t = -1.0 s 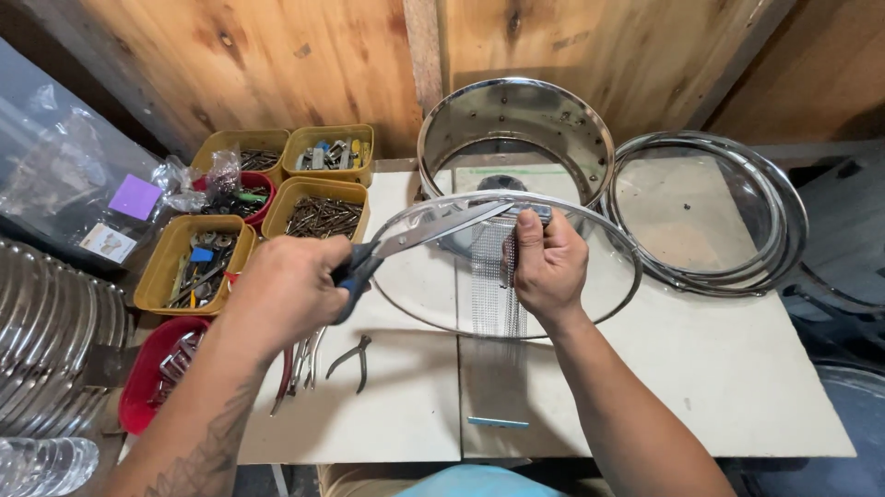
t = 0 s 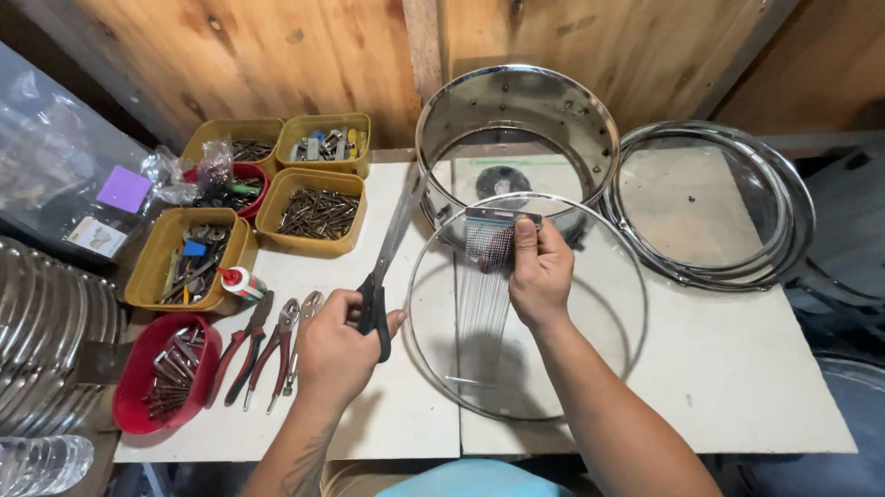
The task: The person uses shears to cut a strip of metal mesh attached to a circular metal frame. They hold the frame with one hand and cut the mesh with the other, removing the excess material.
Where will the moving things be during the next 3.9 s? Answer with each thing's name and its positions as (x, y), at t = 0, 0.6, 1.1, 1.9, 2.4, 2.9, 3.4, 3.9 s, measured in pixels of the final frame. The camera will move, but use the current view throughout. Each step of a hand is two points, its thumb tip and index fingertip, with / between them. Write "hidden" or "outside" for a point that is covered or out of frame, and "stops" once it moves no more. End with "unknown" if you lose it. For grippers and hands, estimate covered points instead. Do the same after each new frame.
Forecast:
black-handled shears: (383, 265) (348, 315) (364, 327) (363, 324) (367, 323) (384, 322) (326, 303) (312, 300)
metal snare wire strip: (484, 297) (476, 280) (693, 230) (752, 367) (727, 373) (736, 387) stops
clear drumhead with metal rim: (527, 305) (514, 344) (514, 344) (514, 344) (514, 344) (512, 354) (493, 328) (482, 337)
left hand: (399, 316)/(372, 311) (382, 343)/(371, 343) (394, 359)/(382, 364) (395, 352)/(371, 350) (397, 349)/(380, 350) (412, 357)/(391, 347) (373, 346)/(353, 337) (363, 343)/(341, 335)
right hand: (531, 217)/(512, 237) (558, 205)/(539, 208) (870, 186)/(828, 170) outside/(880, 386) (809, 392)/(824, 408) (578, 276)/(589, 253) (568, 249)/(584, 229) (568, 241)/(580, 229)

